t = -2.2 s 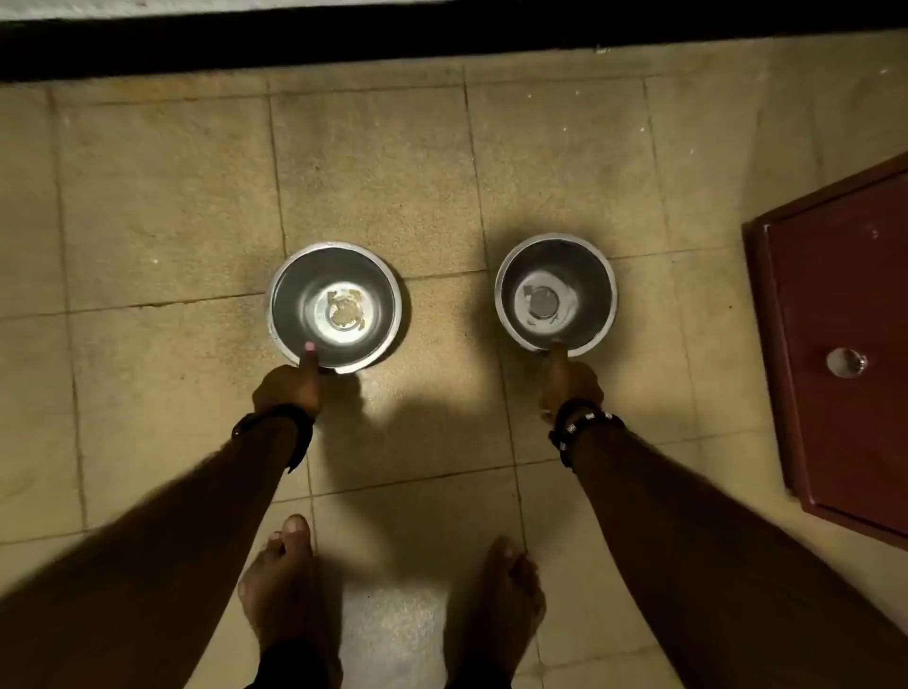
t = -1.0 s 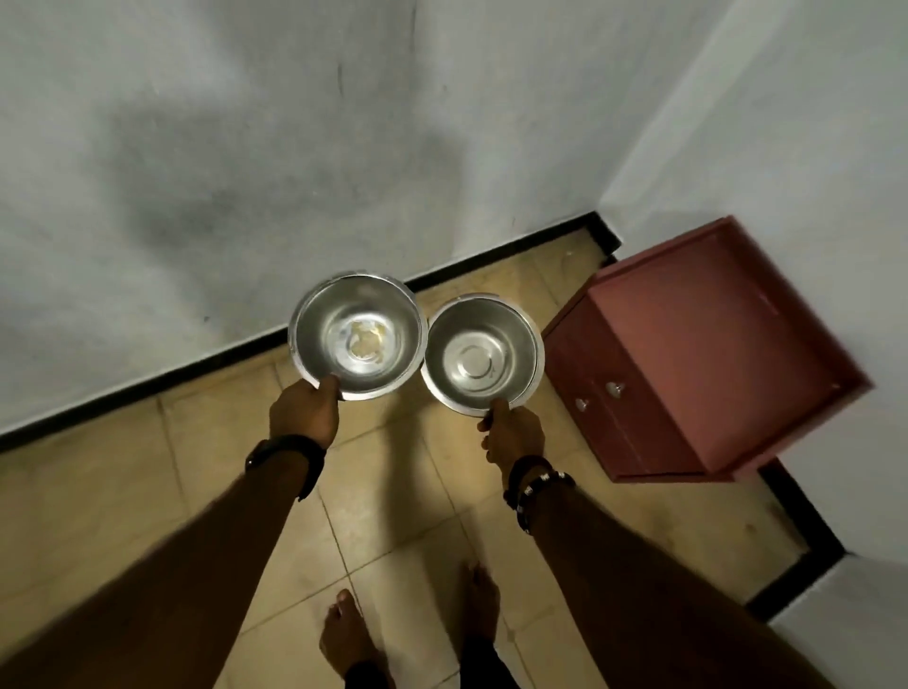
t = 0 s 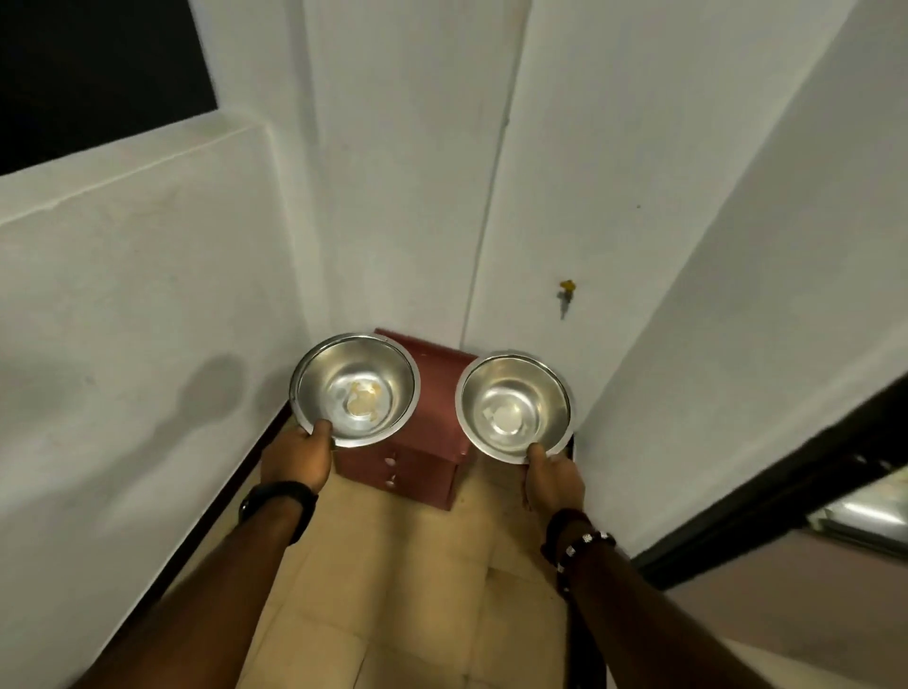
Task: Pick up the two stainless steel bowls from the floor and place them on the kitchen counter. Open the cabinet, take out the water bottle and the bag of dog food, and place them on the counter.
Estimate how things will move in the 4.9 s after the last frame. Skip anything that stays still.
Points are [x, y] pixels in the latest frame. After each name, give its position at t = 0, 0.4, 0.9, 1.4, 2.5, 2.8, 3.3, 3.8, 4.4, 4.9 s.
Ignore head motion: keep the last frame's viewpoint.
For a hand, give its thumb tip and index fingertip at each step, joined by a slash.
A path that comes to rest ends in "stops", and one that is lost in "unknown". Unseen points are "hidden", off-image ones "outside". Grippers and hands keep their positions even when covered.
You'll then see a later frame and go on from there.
stainless steel bowl: [355, 389] [520, 427] [789, 525] outside outside outside outside outside outside outside
stainless steel bowl: [515, 406] [701, 490] outside outside outside outside outside outside outside outside
left hand: [325, 425]/[332, 450] [482, 455]/[483, 493] [734, 544]/[727, 587] outside outside outside outside outside outside outside
right hand: [535, 448]/[523, 479] [728, 550]/[700, 582] outside outside outside outside outside outside outside outside

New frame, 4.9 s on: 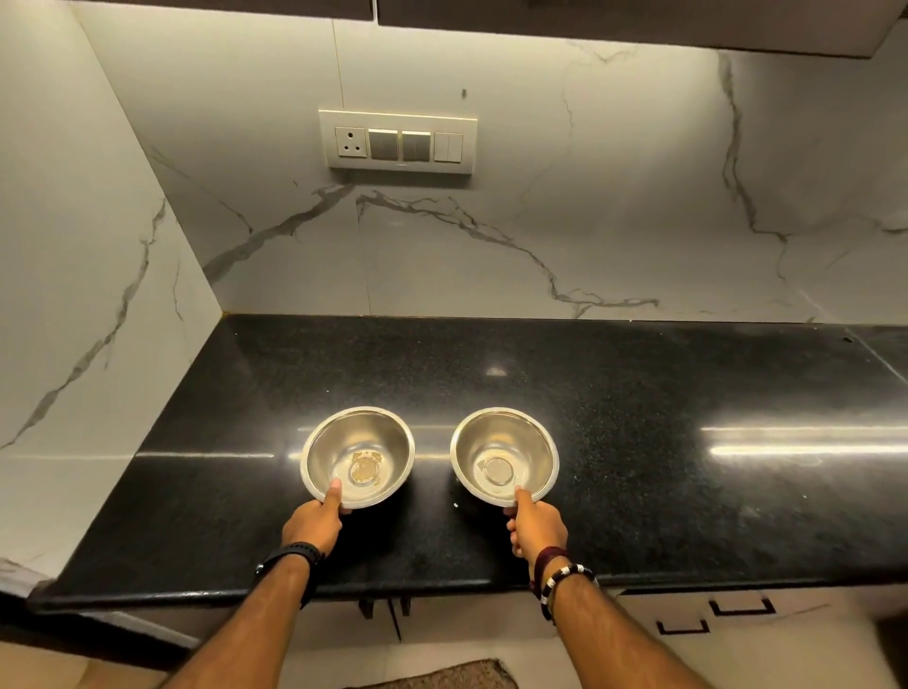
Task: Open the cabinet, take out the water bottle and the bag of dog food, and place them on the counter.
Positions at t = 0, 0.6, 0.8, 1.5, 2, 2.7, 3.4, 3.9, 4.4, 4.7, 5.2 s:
brown cabinet door with instruction sheet: [624, 21] [624, 21] [624, 21] [624, 21] outside outside outside outside outside stops
left hand: [334, 480]/[346, 522] [324, 343]/[334, 385] [313, 221]/[333, 262] outside/[278, 25] outside/[290, 8] outside/[109, 23] unknown
right hand: [521, 491]/[504, 516] [517, 406]/[500, 427] [498, 308]/[479, 321] [477, 33]/[458, 53] outside/[442, 16] [606, 46]/[529, 70] outside outside outside outside outside

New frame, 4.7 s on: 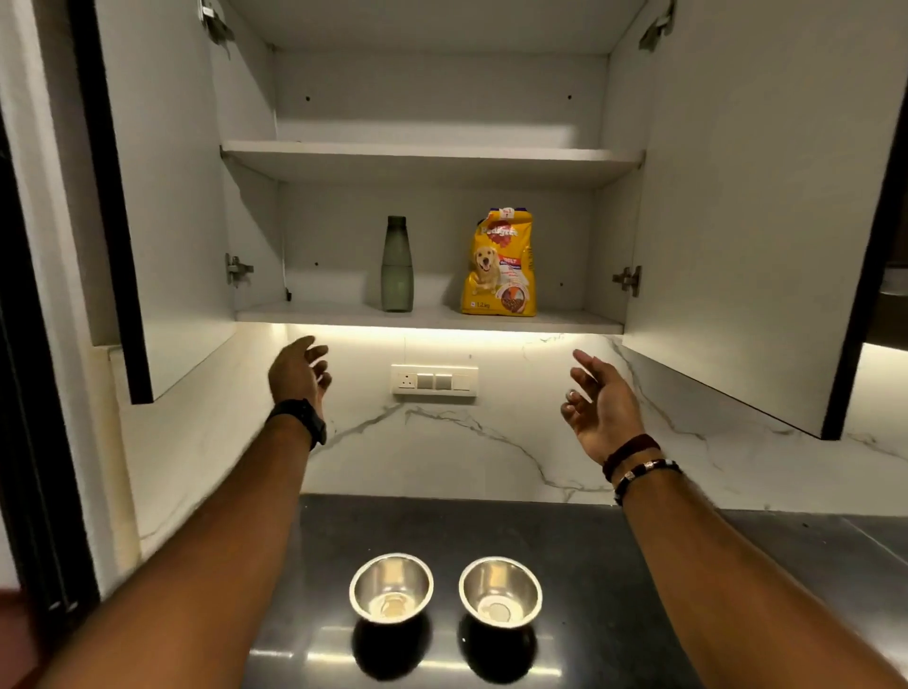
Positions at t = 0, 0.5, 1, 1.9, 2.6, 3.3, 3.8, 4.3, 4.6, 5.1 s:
green translucent water bottle: [397, 267] [397, 267] [397, 267] [397, 266] [396, 259] [443, 348] [535, 504] [582, 576] [573, 593] [569, 602]
left hand: [313, 345]/[318, 342] [369, 291]/[372, 288] [390, 287]/[383, 279] [405, 291]/[386, 277] [405, 285]/[390, 268] [451, 385]/[429, 353] [545, 552]/[522, 508] [590, 623]/[568, 576] [576, 627]/[558, 588] [541, 570]/[540, 533]
right hand: [589, 359]/[571, 358] [514, 302]/[509, 304] [485, 285]/[483, 283] [400, 284]/[413, 274] [392, 279]/[407, 269] [430, 372]/[455, 354] [527, 539]/[548, 506] [575, 613]/[591, 582] [567, 625]/[582, 594] [561, 565]/[588, 537]

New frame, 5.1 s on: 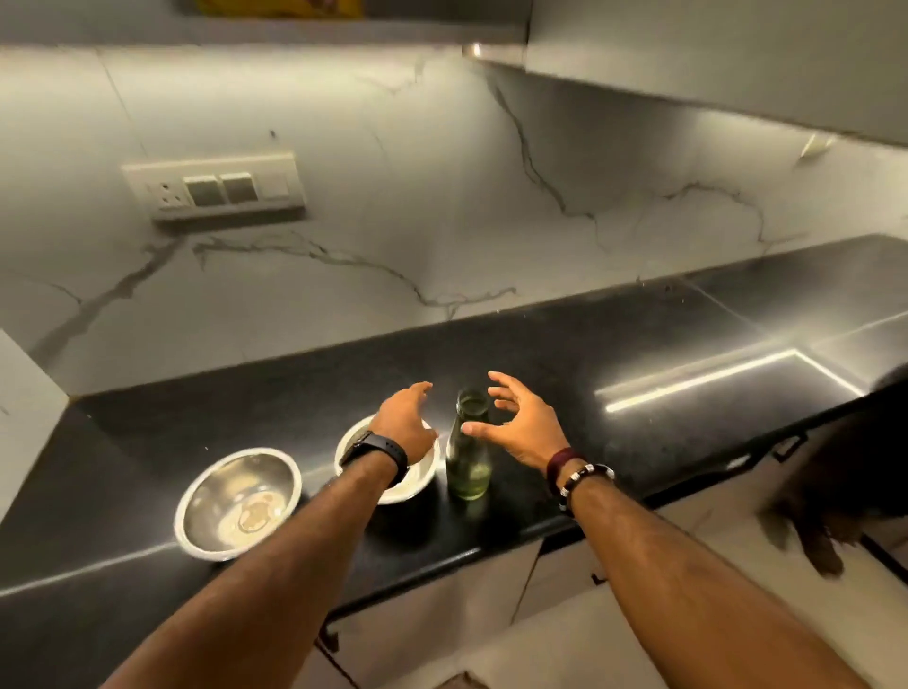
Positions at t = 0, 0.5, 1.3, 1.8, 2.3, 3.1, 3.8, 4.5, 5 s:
yellow Pedigree dog food bag: [279, 9] [279, 9] outside outside outside [405, 78] [582, 308] [554, 404] [558, 407]
left hand: [436, 433]/[428, 386] [239, 29]/[241, 43] outside outside outside [411, 169]/[367, 132] [596, 377]/[551, 341] [544, 453]/[532, 433] [541, 486]/[524, 452]
right hand: [462, 430]/[489, 378] [335, 51]/[346, 53] outside outside outside [415, 144]/[460, 112] [604, 366]/[622, 329] [572, 454]/[588, 410] [572, 456]/[591, 424]

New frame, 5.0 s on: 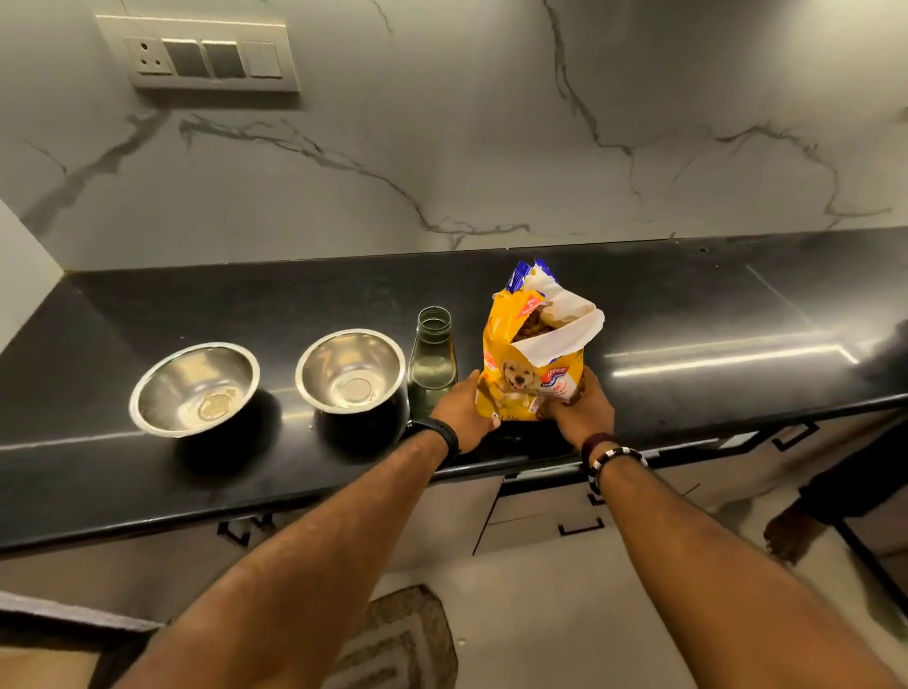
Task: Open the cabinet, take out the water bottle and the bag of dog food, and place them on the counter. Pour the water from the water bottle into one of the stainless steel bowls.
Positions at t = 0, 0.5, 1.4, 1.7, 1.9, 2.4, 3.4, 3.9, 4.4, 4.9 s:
green translucent water bottle: [433, 365] [433, 365] [396, 397] [316, 425] [253, 414] [232, 396] [248, 410] [255, 411] stops
left hand: [497, 423]/[488, 387] [431, 380]/[428, 382] [257, 422]/[254, 437] [211, 425]/[208, 442] [158, 423]/[157, 435] [144, 419]/[138, 429] [133, 414]/[142, 435] stops
right hand: [540, 400]/[569, 371] [451, 381]/[465, 359] [364, 418]/[399, 367] [280, 448]/[325, 380] [215, 436]/[262, 365] [189, 417]/[230, 356] [224, 436]/[257, 392] [234, 433]/[266, 392] [236, 428]/[265, 389] [236, 425]/[267, 385]

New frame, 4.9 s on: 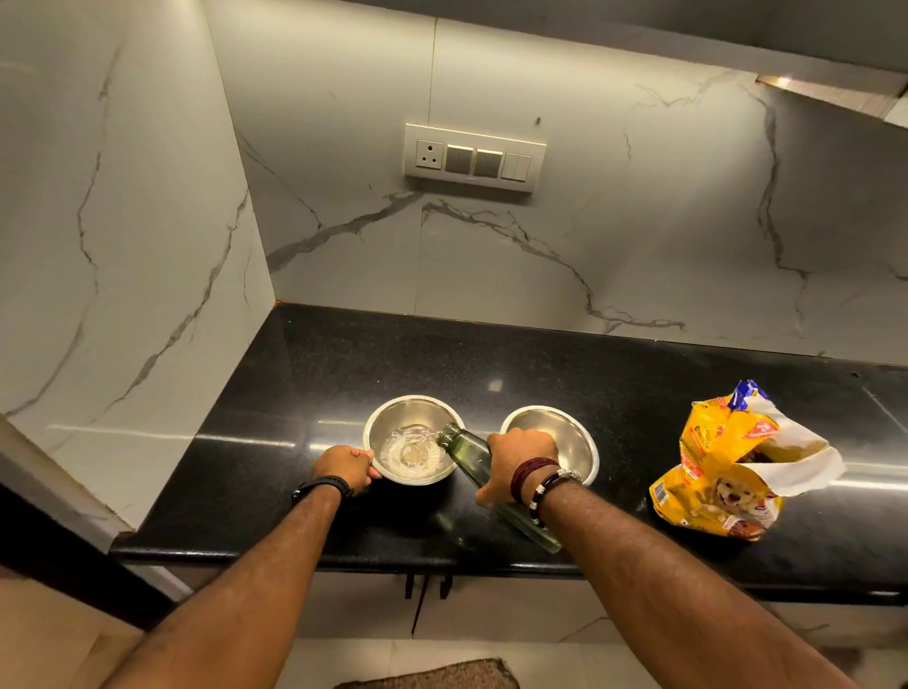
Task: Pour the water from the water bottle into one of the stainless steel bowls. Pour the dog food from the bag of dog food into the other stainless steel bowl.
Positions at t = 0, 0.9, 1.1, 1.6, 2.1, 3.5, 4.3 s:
green translucent water bottle: [488, 473] [482, 470] [481, 469] [482, 465] [479, 459] [636, 417] [635, 416]
left hand: [368, 453]/[377, 477] [368, 451]/[374, 475] [368, 452]/[376, 474] [370, 450]/[377, 471] [367, 454]/[376, 471] [508, 419]/[509, 418] [543, 432]/[539, 432]
right hand: [480, 491]/[500, 456] [472, 486]/[493, 450] [472, 486]/[493, 449] [475, 484]/[494, 448] [465, 481]/[488, 444] [619, 420]/[653, 399] [626, 451]/[661, 422]

